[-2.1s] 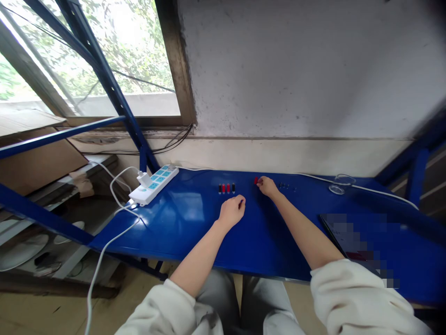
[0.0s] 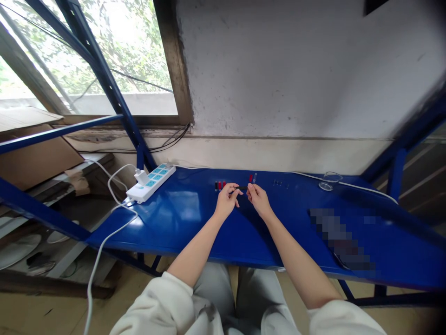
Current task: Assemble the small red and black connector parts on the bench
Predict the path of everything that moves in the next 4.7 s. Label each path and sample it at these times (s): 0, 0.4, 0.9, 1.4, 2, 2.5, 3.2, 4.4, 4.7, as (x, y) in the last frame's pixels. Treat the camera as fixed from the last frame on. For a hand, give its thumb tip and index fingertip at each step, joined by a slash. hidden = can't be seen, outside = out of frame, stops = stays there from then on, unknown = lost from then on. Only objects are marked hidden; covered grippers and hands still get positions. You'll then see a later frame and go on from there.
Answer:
small black connector part: (241, 188) (241, 190) (237, 189) (238, 186) (238, 189) (246, 187) (255, 186) (250, 182) (250, 182)
small clear plastic cap: hidden hidden hidden (244, 187) (242, 188) hidden hidden (255, 181) (256, 181)
left hand: (240, 190)/(238, 187) (236, 189)/(238, 193) (231, 185)/(233, 196) (233, 185)/(235, 186) (236, 186)/(236, 189) (239, 189)/(243, 187) (240, 195)/(244, 196) (238, 196)/(242, 194) (232, 194)/(231, 184)
right hand: (250, 184)/(250, 194) (247, 186)/(247, 196) (247, 187)/(245, 193) (247, 187)/(246, 188) (243, 190)/(240, 189) (239, 197)/(241, 199) (256, 186)/(258, 189) stops

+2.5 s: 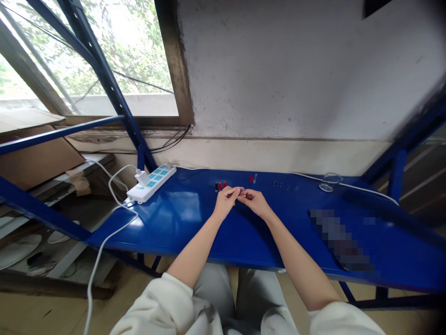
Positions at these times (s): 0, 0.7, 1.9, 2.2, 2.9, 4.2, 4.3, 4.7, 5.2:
small black connector part: (246, 188) (255, 187) (251, 183) stops
small red connector part: (224, 185) (224, 185) (224, 185) (224, 185) hidden (241, 190) (241, 190) (241, 188) (234, 189)
left hand: (239, 190)/(243, 188) (241, 196)/(244, 197) (239, 197)/(242, 195) (233, 195)/(232, 184) (230, 195)/(226, 179) (236, 187)/(237, 191) (235, 186)/(237, 190) (238, 188)/(240, 187) (234, 186)/(233, 187)
right hand: (239, 198)/(241, 199) (256, 187)/(259, 189) (253, 185)/(256, 186) (254, 188)/(257, 187) (246, 194)/(244, 195) (249, 187)/(248, 197) (250, 186)/(249, 197) (248, 187)/(247, 195) (256, 193)/(256, 192)

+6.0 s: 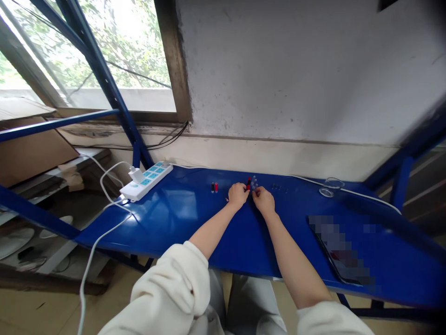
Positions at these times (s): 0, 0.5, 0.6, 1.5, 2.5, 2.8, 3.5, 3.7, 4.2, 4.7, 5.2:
small red connector part: (216, 187) (216, 187) (216, 187) (228, 189) (237, 189) (236, 189) (235, 189) (235, 189) (231, 187) (247, 190) (247, 192)
small clear plastic cap: hidden hidden hidden hidden hidden (241, 191) (239, 191) (239, 191) (251, 193) (256, 193) (256, 192)
left hand: (249, 190)/(247, 189) (248, 193)/(244, 189) (246, 196)/(241, 188) (224, 189)/(228, 186) (233, 189)/(234, 187) (232, 189)/(234, 187) (233, 188)/(234, 187) (234, 188)/(234, 188) (234, 189)/(233, 189) (248, 192)/(247, 192) (248, 194)/(246, 194)
right hand: (254, 192)/(255, 192) (254, 193)/(256, 193) (255, 194)/(257, 194) (245, 193)/(245, 196) (245, 187)/(245, 194) (246, 187)/(244, 186) (242, 191)/(241, 193) (242, 191)/(240, 193) (250, 198)/(251, 198) (255, 197)/(256, 198) (255, 197)/(257, 197)

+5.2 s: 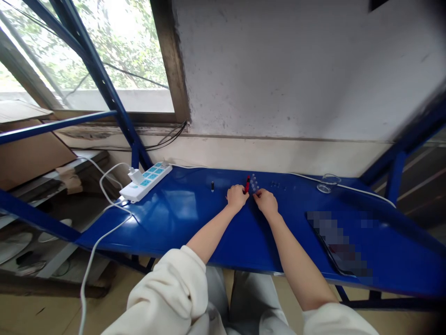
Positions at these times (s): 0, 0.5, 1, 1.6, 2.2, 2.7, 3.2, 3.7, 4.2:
small black connector part: (213, 186) hidden hidden (234, 186) (236, 188) (232, 190) (229, 191) (228, 191) (231, 187)
left hand: (247, 192)/(246, 192) (229, 186)/(228, 177) (213, 190)/(216, 180) (231, 187)/(234, 185) (231, 188)/(234, 189) (227, 186)/(230, 194) (223, 182)/(225, 196) (224, 183)/(225, 196) (234, 188)/(235, 186)
right hand: (255, 195)/(256, 195) (255, 196)/(258, 196) (247, 197)/(250, 202) (246, 185)/(242, 198) (242, 188)/(241, 198) (239, 189)/(239, 199) (237, 191)/(236, 197) (235, 194)/(233, 193) (236, 195)/(237, 194)

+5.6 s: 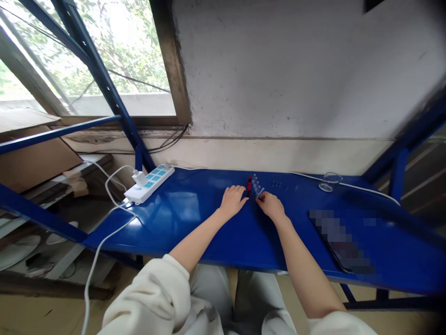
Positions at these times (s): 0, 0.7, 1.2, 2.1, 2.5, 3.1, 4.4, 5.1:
small black connector part: (247, 194) (245, 193) (230, 192) (227, 189) (227, 189) (226, 188) (211, 189) (205, 189)
small clear plastic cap: (261, 194) (260, 197) (259, 200) (259, 195) (243, 191) (238, 194) hidden hidden
left hand: (248, 198)/(246, 191) (247, 196)/(249, 194) (236, 192)/(236, 190) (229, 190)/(226, 189) (228, 188)/(227, 189) (227, 188)/(226, 188) (217, 190)/(215, 193) (207, 193)/(206, 194)
right hand: (257, 200)/(260, 199) (261, 199)/(259, 193) (259, 201)/(259, 199) (259, 201)/(263, 201) (248, 198)/(249, 200) (244, 199)/(243, 199) (240, 200)/(238, 196) (259, 189)/(258, 187)

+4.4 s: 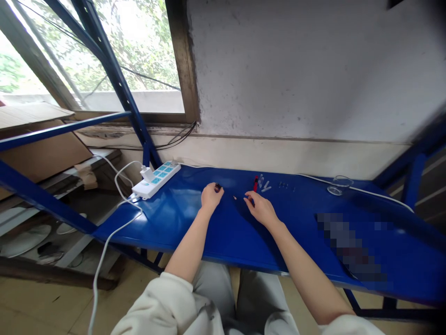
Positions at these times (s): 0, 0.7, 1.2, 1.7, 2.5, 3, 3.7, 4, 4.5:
small red connector part: (254, 189) (254, 189) (254, 189) (255, 187) (240, 189) (242, 187) (248, 188) (250, 190) (225, 178)
small clear plastic cap: (268, 188) (267, 189) (267, 190) (265, 193) (268, 192) (254, 185) (254, 188) hidden hidden
left hand: (223, 189)/(221, 192) (213, 191)/(212, 192) (251, 198)/(256, 183) (252, 194)/(257, 187) (240, 190)/(237, 189) (239, 187)/(236, 187) (242, 188)/(241, 187) (247, 191)/(245, 189) (225, 176)/(225, 175)
right hand: (246, 199)/(244, 195) (266, 189)/(265, 187) (267, 194)/(266, 187) (265, 196)/(265, 193) (268, 192)/(269, 192) (261, 187)/(260, 186) (258, 188)/(255, 187) stops

